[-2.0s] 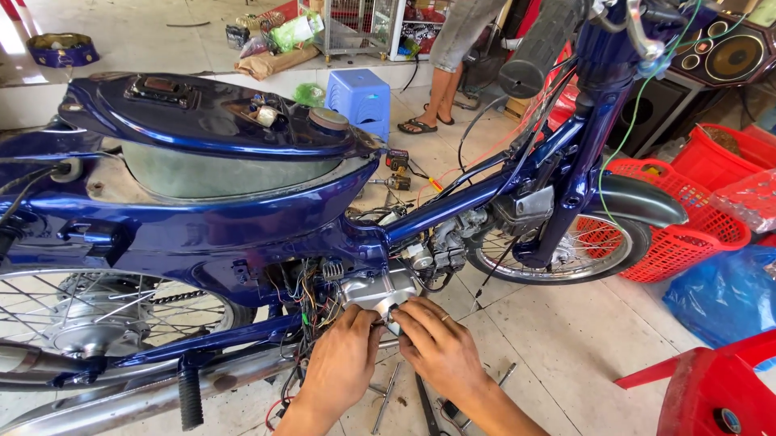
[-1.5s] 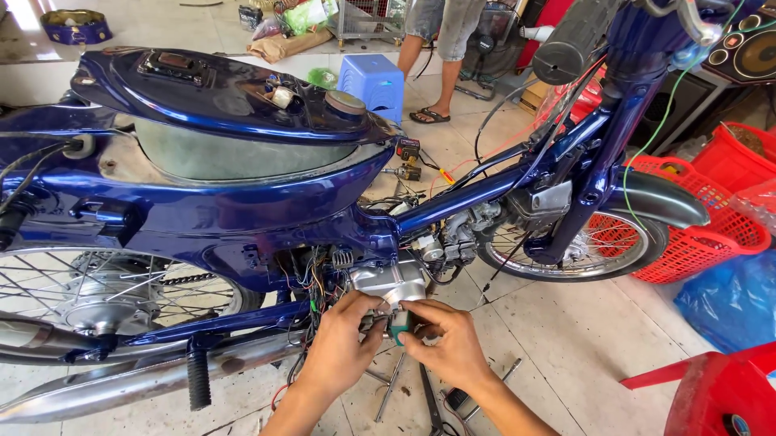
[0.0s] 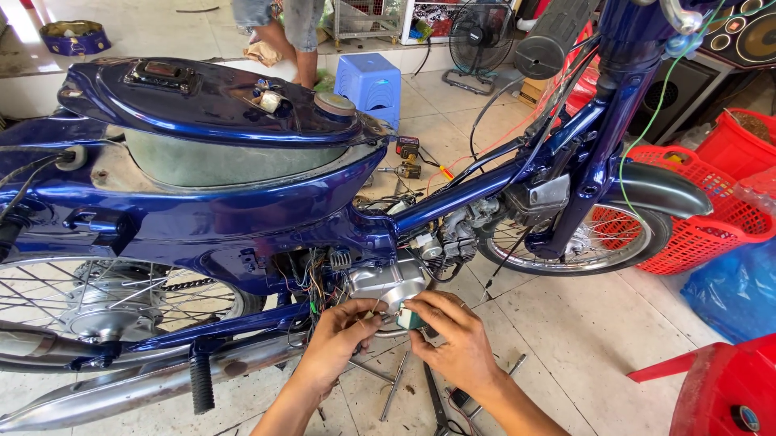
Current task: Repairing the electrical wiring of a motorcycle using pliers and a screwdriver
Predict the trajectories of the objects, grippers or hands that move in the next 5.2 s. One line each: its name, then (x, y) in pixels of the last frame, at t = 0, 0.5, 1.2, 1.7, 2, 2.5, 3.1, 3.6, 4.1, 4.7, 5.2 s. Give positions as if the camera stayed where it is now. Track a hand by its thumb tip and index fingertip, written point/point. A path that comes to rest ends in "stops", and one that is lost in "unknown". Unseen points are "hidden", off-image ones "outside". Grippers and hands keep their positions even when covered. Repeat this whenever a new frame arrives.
small teal relay box: (410, 319) (415, 322) (411, 325) (406, 332) (400, 334) (409, 321) (408, 317) (405, 321) stops
left hand: (379, 323)/(386, 310) (386, 335)/(381, 314) (383, 326)/(377, 309) (384, 330)/(378, 309) (386, 336)/(382, 316) (368, 316)/(371, 304) (383, 321)/(379, 315) (379, 339)/(373, 336) (378, 338)/(375, 334) (380, 338)/(376, 335) (383, 329)/(378, 307)
right hand: (414, 333)/(407, 302) (416, 339)/(407, 306) (412, 339)/(400, 310) (410, 343)/(400, 318) (404, 347)/(397, 322) (404, 341)/(403, 301) (405, 337)/(406, 298) (403, 341)/(405, 302) (403, 344)/(406, 304) (404, 344)/(405, 305) (401, 339)/(403, 312)

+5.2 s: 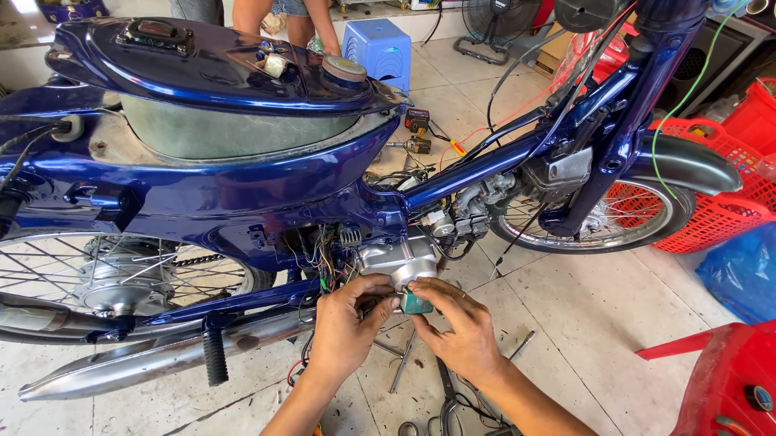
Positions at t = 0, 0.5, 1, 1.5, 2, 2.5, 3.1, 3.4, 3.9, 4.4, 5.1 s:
small teal relay box: (416, 302) (409, 310) (414, 311) (435, 295) (441, 284) (422, 305) (409, 302) (405, 305) (408, 304) (407, 311) (423, 306)
left hand: (396, 306)/(391, 284) (391, 309)/(393, 301) (392, 306)/(395, 297) (391, 301)/(392, 289) (392, 293)/(394, 287) (390, 302)/(394, 296) (392, 306)/(393, 298) (386, 312)/(383, 306) (387, 307)/(391, 298) (388, 316)/(391, 308) (393, 301)/(397, 285)
right hand: (415, 316)/(417, 289) (413, 324)/(408, 295) (414, 333)/(417, 286) (439, 320)/(440, 272) (440, 306)/(441, 266) (423, 321)/(425, 284) (420, 307)/(411, 298) (418, 309)/(405, 295) (423, 311)/(406, 297) (421, 317)/(403, 302) (422, 317)/(420, 287)

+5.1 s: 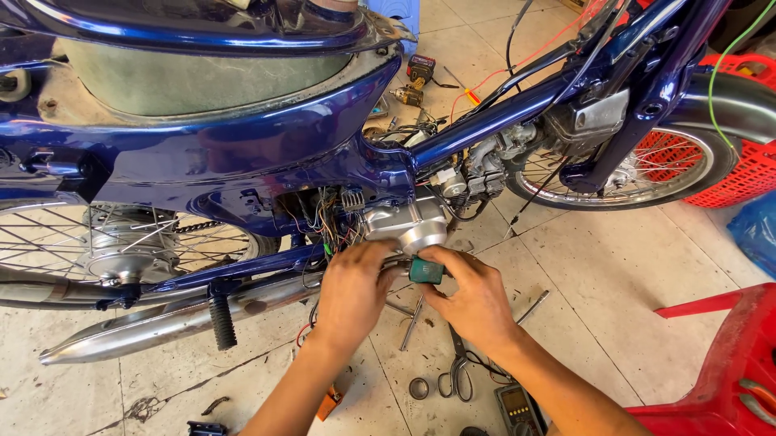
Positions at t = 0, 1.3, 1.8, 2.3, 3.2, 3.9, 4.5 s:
small teal relay box: (426, 271) (428, 273) (425, 277) (426, 273) (456, 261) stops
left hand: (393, 266)/(397, 250) (394, 268)/(406, 263) (400, 270)/(410, 272) (397, 269)/(403, 259) outside outside outside
right hand: (424, 282)/(421, 251) (428, 279)/(423, 262) (426, 284)/(422, 275) (420, 286)/(420, 253) (456, 273)/(445, 243) stops

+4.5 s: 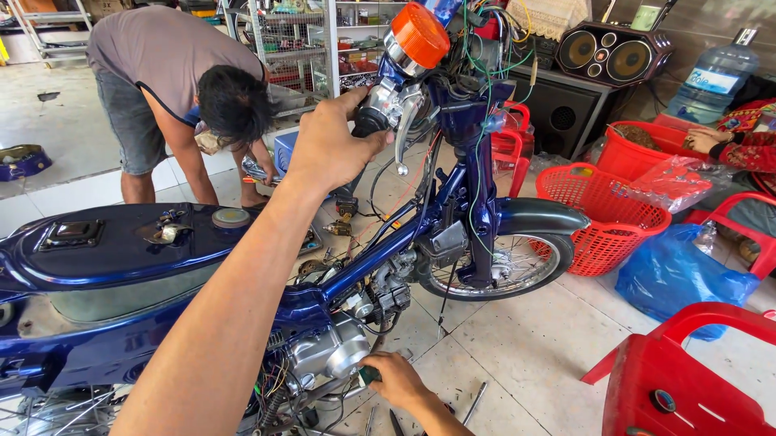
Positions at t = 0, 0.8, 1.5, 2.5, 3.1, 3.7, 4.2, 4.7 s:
left hand: (383, 141)/(369, 91) (382, 146)/(367, 101) (381, 147)/(367, 101) (377, 142)/(364, 101) (366, 133)/(366, 98) (374, 169)/(349, 134) unknown

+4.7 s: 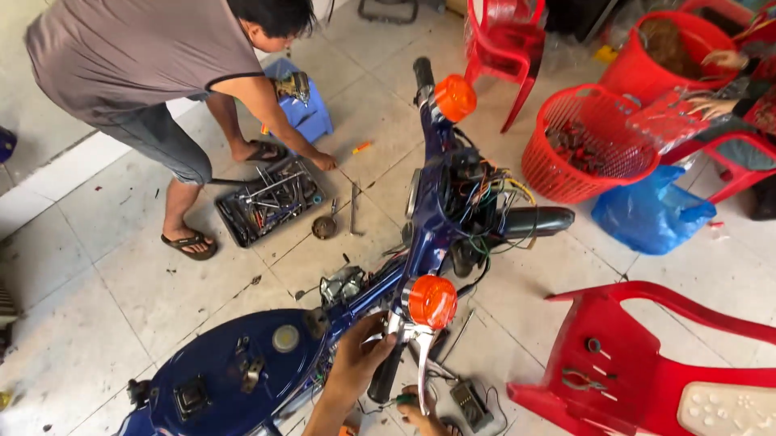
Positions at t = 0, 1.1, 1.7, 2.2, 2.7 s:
left hand: (394, 341)/(389, 317) (400, 330)/(387, 313) (393, 326)/(380, 315) (383, 314)/(388, 307) (378, 309)/(393, 311)

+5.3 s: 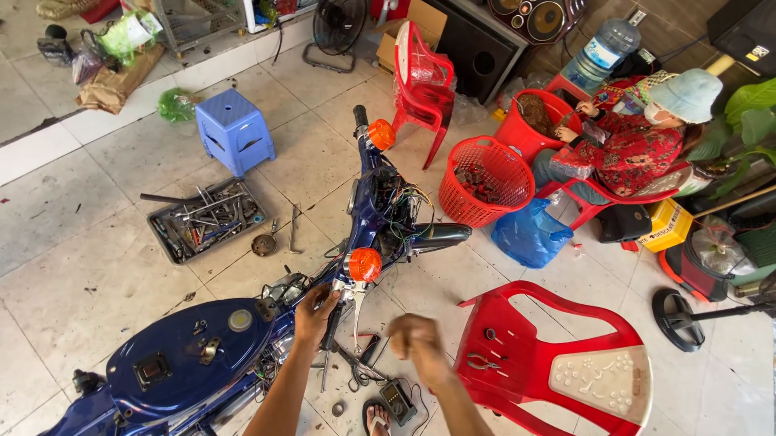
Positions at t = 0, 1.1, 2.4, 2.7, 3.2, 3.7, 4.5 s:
right hand: (404, 340)/(395, 346) (367, 336)/(366, 344) outside outside (342, 408)/(344, 396) (479, 392)/(470, 397) (448, 363)/(436, 309)

